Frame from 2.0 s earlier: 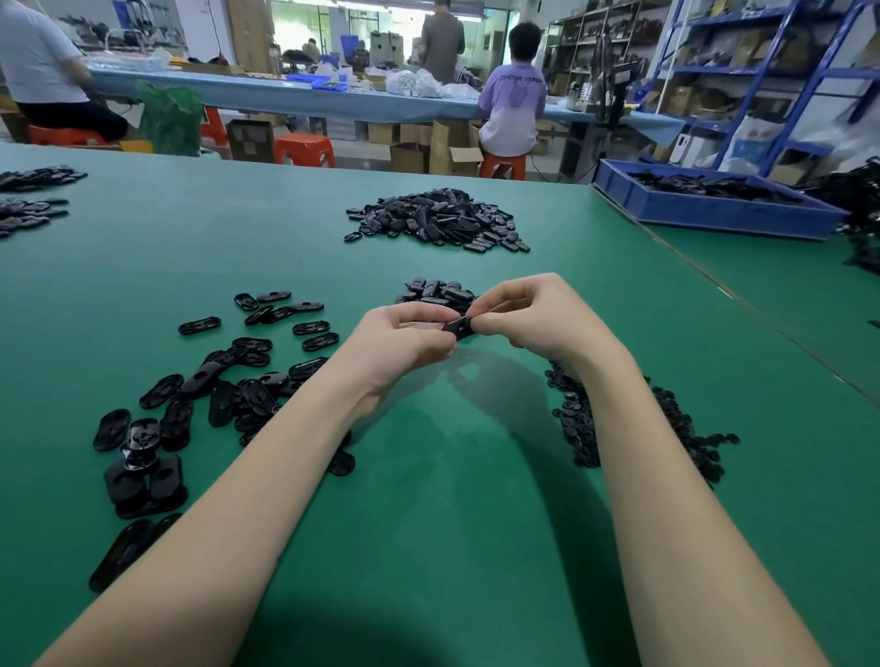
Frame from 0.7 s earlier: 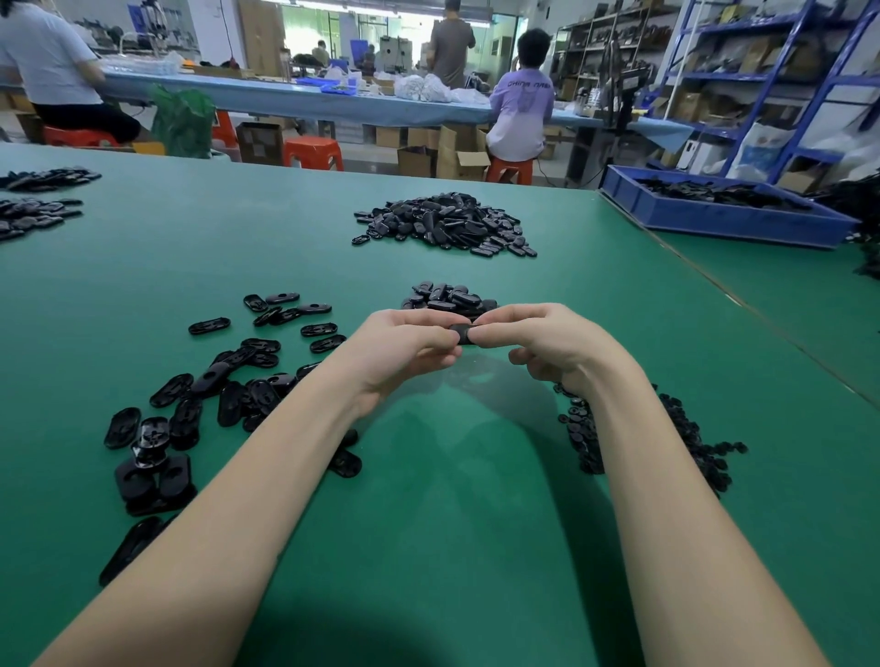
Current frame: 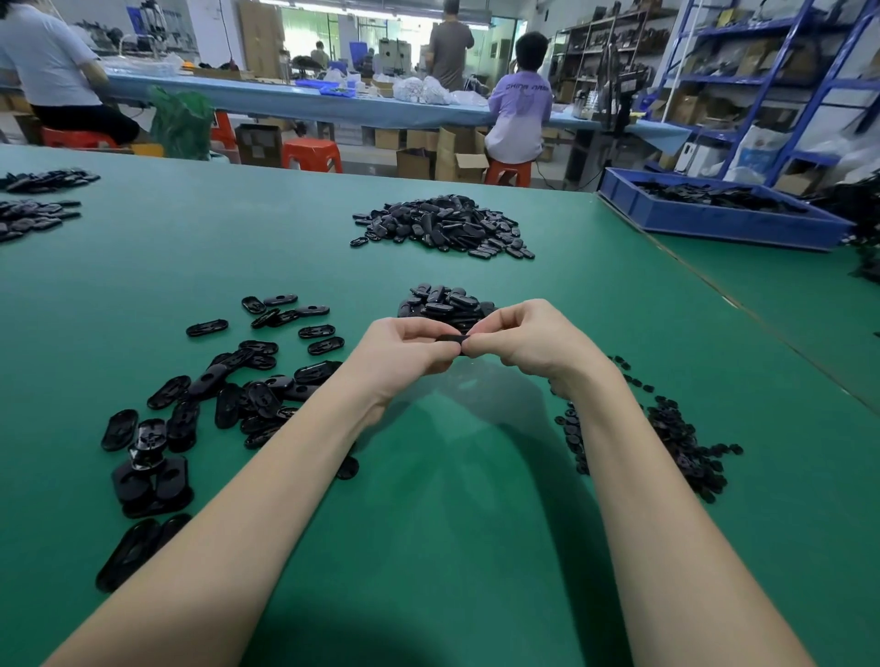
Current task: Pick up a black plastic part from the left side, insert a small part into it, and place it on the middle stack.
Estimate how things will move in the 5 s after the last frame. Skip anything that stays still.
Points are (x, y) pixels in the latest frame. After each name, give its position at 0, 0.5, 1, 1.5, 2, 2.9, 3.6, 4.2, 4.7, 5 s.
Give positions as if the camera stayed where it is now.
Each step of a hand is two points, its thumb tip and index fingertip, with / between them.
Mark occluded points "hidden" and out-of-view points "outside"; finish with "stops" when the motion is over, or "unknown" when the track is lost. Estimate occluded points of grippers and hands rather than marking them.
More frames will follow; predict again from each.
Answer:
black oval plastic part: (454, 340) (442, 333) (440, 297) hidden hidden hidden hidden hidden hidden hidden
black oval plastic part: hidden hidden hidden hidden hidden (415, 321) (476, 360) (468, 357) (467, 344) (465, 341)
small black round insert: hidden hidden hidden hidden hidden hidden hidden (554, 388) (481, 336) (471, 334)
left hand: (456, 351)/(459, 339) (437, 338)/(435, 328) (404, 311)/(405, 309) (379, 296)/(385, 301) (331, 357)/(333, 353) (404, 318)/(410, 304) (456, 374)/(466, 350) (451, 372)/(463, 350) (453, 361)/(462, 337) (453, 358)/(463, 332)
right hand: (464, 348)/(470, 348) (456, 341)/(451, 325) (450, 288)/(456, 289) (420, 346)/(419, 350) (384, 371)/(387, 377) (422, 337)/(422, 334) (543, 362)/(544, 369) (555, 393)/(555, 384) (493, 344)/(486, 340) (481, 336)/(475, 334)

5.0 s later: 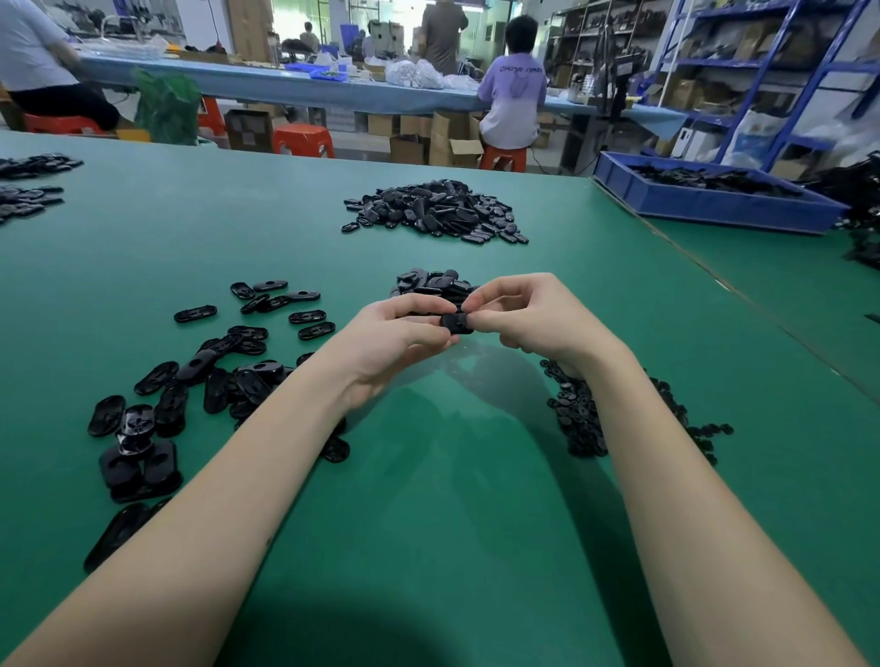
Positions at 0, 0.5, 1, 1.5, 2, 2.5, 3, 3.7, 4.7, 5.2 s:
black oval plastic part: (457, 323) (456, 321) (453, 321) (448, 329) (443, 327) (441, 331) (436, 321) (442, 286) hidden hidden
left hand: (444, 340)/(454, 314) (450, 336)/(457, 309) (443, 337)/(455, 312) (440, 340)/(450, 327) (444, 343)/(453, 326) (444, 344)/(449, 329) (424, 325)/(422, 308) (439, 318)/(441, 322) (332, 328)/(337, 330) (343, 347)/(347, 333)
right hand: (472, 318)/(466, 317) (470, 319)/(465, 318) (463, 324)/(466, 318) (453, 337)/(457, 334) (454, 339)/(463, 339) (451, 338)/(465, 338) (443, 330)/(441, 315) (442, 284)/(445, 271) (411, 339)/(414, 341) (410, 342)/(412, 343)

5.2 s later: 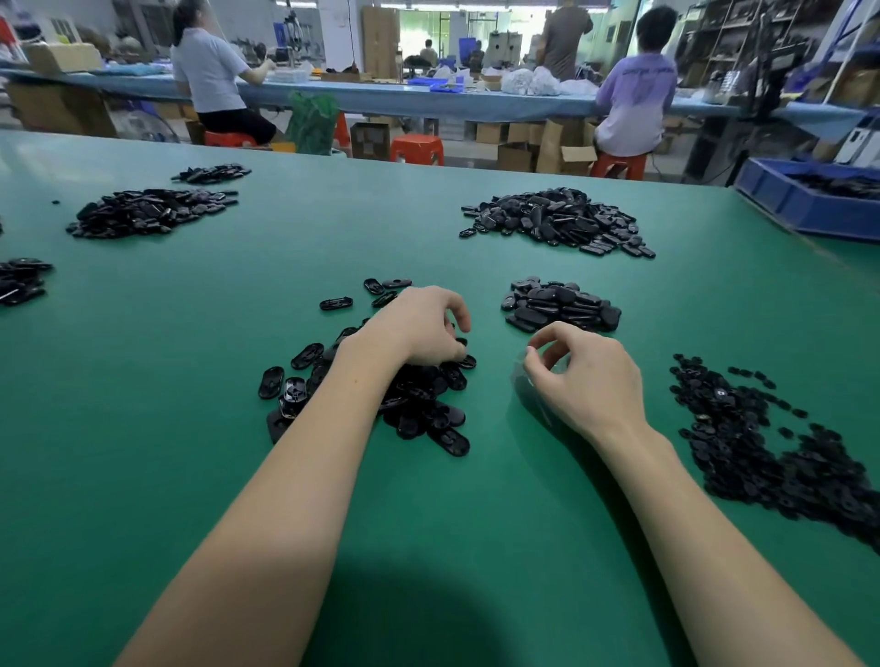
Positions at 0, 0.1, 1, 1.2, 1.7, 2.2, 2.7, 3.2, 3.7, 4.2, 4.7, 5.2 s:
black oval plastic part: (458, 340) (472, 323) (632, 363) (630, 371) (621, 367) (614, 356) (606, 348) (604, 349) (594, 347) (585, 346) (577, 332) (562, 294)
small black round insert: hidden hidden hidden (676, 389) (663, 361) (628, 338) (612, 342) (606, 344) hidden hidden hidden hidden
left hand: (464, 348)/(469, 334) (480, 330)/(487, 318) (605, 361)/(618, 353) (605, 368)/(618, 360) (599, 365)/(611, 357) (590, 354)/(603, 344) (590, 363)/(595, 338) (595, 365)/(600, 341) (586, 354)/(588, 340) (582, 360)/(580, 343) (561, 330)/(563, 321) (546, 312)/(543, 320)
right hand: (530, 349)/(532, 351) (533, 341)/(532, 344) (698, 363)/(687, 365) (684, 382)/(685, 373) (664, 364)/(668, 364) (631, 339)/(634, 337) (619, 347)/(618, 348) (607, 350)/(615, 344) (593, 349)/(603, 349) (591, 351)/(600, 354) (584, 341)/(579, 324) (572, 296)/(570, 286)

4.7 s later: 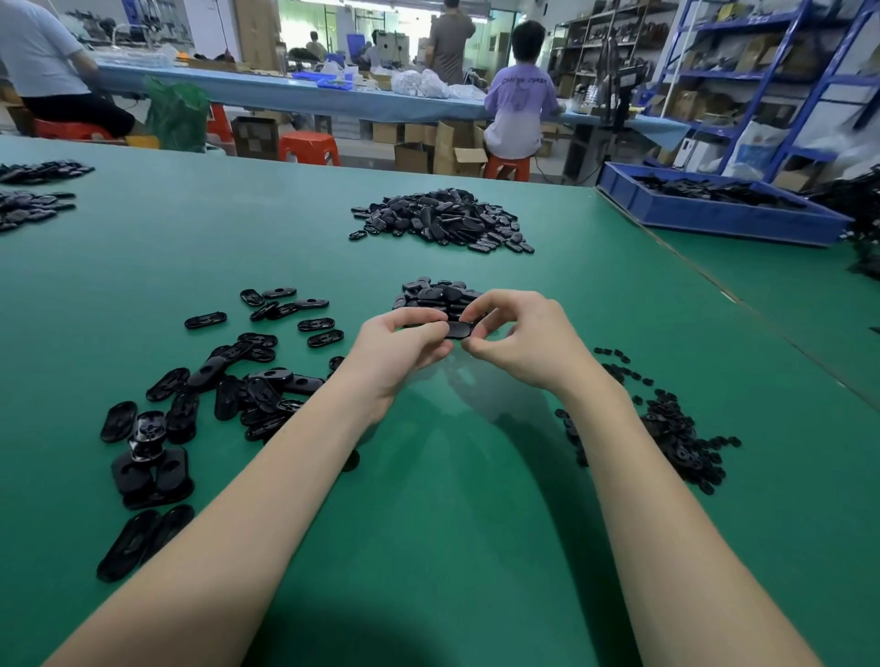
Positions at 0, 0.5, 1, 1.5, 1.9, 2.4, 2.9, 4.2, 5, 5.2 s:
black oval plastic part: (458, 330) (446, 294) (442, 296) (442, 296) (442, 296) (442, 296) hidden hidden hidden hidden
black oval plastic part: (338, 363) (338, 363) (338, 363) (338, 363) (338, 363) (366, 341) (459, 342) (487, 352) (481, 342) (478, 337)
small black round insert: hidden hidden hidden hidden hidden hidden hidden (536, 384) (494, 330) (489, 329)
left hand: (445, 329)/(446, 320) (430, 313)/(429, 320) (433, 316)/(436, 323) (390, 312)/(394, 320) (338, 342)/(355, 345) (372, 342)/(372, 340) (451, 355)/(452, 337) (470, 368)/(479, 344) (465, 357)/(475, 334) (460, 353)/(469, 330)
right hand: (467, 338)/(460, 322) (456, 294)/(454, 285) (451, 319)/(453, 311) (420, 354)/(420, 359) (406, 358)/(404, 361) (405, 353)/(404, 354) (463, 321)/(458, 321) (537, 389)/(541, 387) (498, 333)/(499, 328) (497, 336)/(496, 330)

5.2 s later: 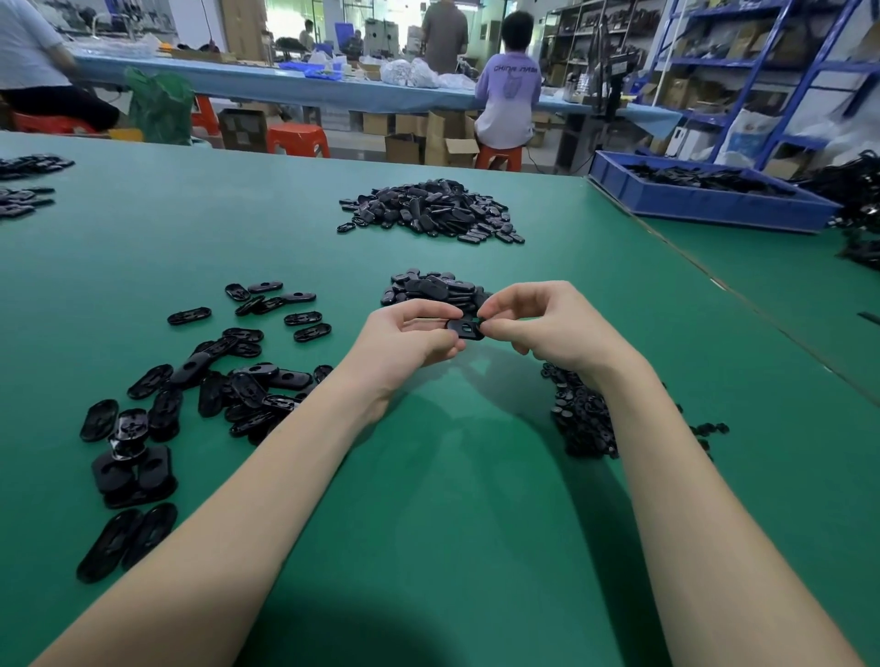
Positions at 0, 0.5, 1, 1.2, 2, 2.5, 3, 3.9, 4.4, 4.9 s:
black oval plastic part: (465, 329) (462, 330) (465, 335) (461, 331) (458, 332) (451, 325) (458, 291) hidden hidden hidden
black oval plastic part: (323, 374) (323, 374) (323, 374) (323, 374) (323, 374) (323, 374) (323, 374) (323, 374) (323, 374) (333, 359)
left hand: (448, 345)/(457, 321) (452, 347)/(461, 320) (461, 350)/(469, 324) (456, 348)/(464, 322) (460, 341)/(453, 326) (452, 336)/(451, 321) (431, 310)/(429, 308) (403, 299)/(407, 307) (342, 356)/(331, 345) (345, 386)/(346, 356)
right hand: (485, 327)/(483, 321) (475, 330)/(477, 330) (469, 335)/(479, 331) (464, 330)/(476, 321) (466, 338)/(476, 337) (459, 332)/(466, 323) (464, 289)/(468, 287) (410, 349)/(408, 344) (401, 371)/(399, 372) (400, 366)/(398, 371)

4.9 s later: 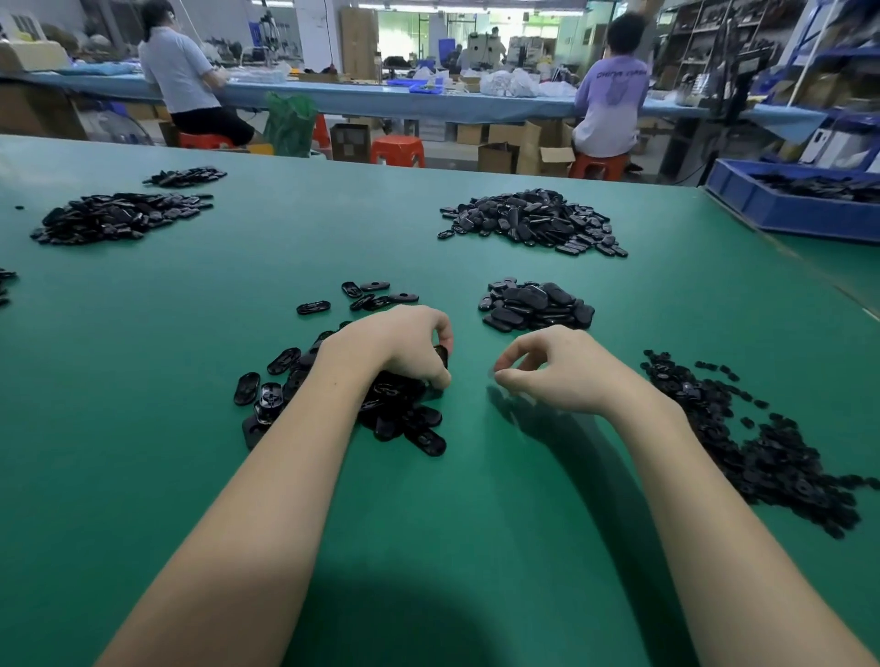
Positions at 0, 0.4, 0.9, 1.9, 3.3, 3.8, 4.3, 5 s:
black oval plastic part: (440, 358) (524, 338) (576, 342) (572, 352) (572, 346) (570, 346) stops
small black round insert: hidden hidden hidden (652, 390) (594, 349) (572, 343) (567, 339) hidden
left hand: (444, 384)/(447, 356) (524, 363)/(524, 325) (554, 343)/(558, 355) (556, 357)/(566, 341) (549, 361)/(563, 341) (556, 361)/(568, 341) (550, 352)/(567, 336) (556, 356)/(560, 343)
right hand: (498, 371)/(495, 375) (523, 334)/(531, 343) (578, 343)/(580, 333) (655, 396)/(652, 385) (595, 358)/(596, 350) (576, 346)/(580, 347) (563, 331)/(578, 335) (567, 352)/(574, 351)

